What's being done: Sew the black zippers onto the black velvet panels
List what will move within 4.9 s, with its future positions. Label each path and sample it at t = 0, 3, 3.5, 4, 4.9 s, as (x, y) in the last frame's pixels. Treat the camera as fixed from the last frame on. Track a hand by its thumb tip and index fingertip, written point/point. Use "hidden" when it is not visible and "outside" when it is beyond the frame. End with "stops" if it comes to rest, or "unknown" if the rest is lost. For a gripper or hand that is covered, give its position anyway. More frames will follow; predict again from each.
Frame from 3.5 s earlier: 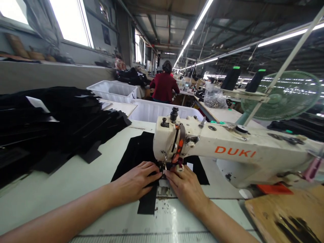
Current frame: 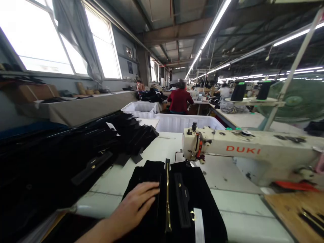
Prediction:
black velvet panels joined by a gold zipper: (170, 199) (169, 232) (168, 234) (162, 227) outside
left hand: (154, 202)/(162, 193) (165, 215)/(172, 190) (163, 210)/(169, 195) (127, 201)/(132, 189) outside

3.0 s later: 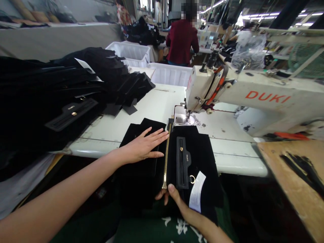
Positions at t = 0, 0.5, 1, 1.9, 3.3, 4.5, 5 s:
black velvet panels joined by a gold zipper: (167, 165) (167, 167) (162, 163) (177, 186) (186, 186) (199, 183) (207, 180)
left hand: (164, 154)/(171, 136) (162, 151)/(168, 140) (120, 144)/(126, 133) (173, 177)/(172, 179) (176, 183)/(169, 158) (194, 171)/(193, 169) unknown

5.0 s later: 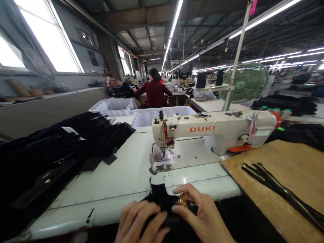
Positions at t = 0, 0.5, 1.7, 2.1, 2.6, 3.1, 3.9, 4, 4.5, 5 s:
black velvet panels joined by a gold zipper: (170, 216) (159, 225) (160, 236) (157, 237) (158, 240) outside outside outside outside outside
right hand: (174, 207)/(173, 197) (170, 216)/(173, 208) (167, 224)/(172, 224) (170, 223)/(175, 226) (171, 226)/(176, 229) (170, 229)/(176, 233) (169, 230)/(174, 235) (170, 231)/(174, 238) (169, 236)/(174, 242) (171, 234)/(175, 241)

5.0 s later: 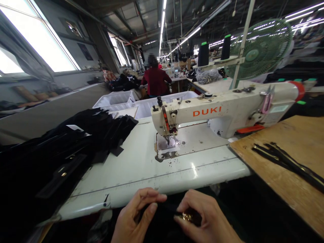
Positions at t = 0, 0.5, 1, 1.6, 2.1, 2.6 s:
black velvet panels joined by a gold zipper: (165, 226) (167, 229) (169, 236) (163, 214) (159, 212) (159, 213)
left hand: (157, 205)/(156, 196) (161, 207)/(165, 208) (172, 212)/(176, 210) (140, 179)/(139, 177) (141, 171)/(140, 176) (139, 176)/(136, 179)
right hand: (179, 214)/(183, 220) (176, 212)/(181, 217) (174, 222)/(178, 211) (182, 196)/(181, 197) (190, 202)/(189, 201) (187, 207)/(188, 205)

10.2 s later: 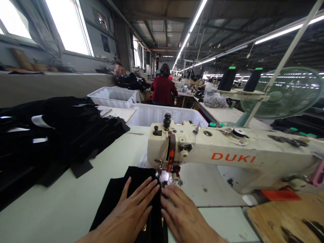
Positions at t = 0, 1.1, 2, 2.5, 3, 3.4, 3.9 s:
black velvet panel with leather trim: (133, 209) (132, 203) (132, 198) (120, 237) (118, 240) outside (119, 236)
black zipper with gold teeth: (163, 215) (161, 208) (163, 203) (164, 236) (167, 222) (166, 229) (164, 242)
left hand: (146, 206)/(162, 188) (151, 202)/(163, 182) (151, 200)/(163, 181) outside/(163, 217) unknown
right hand: (164, 210)/(158, 198) (164, 191)/(160, 177) (170, 187)/(161, 178) (181, 217)/(166, 194) (186, 242)/outside outside outside

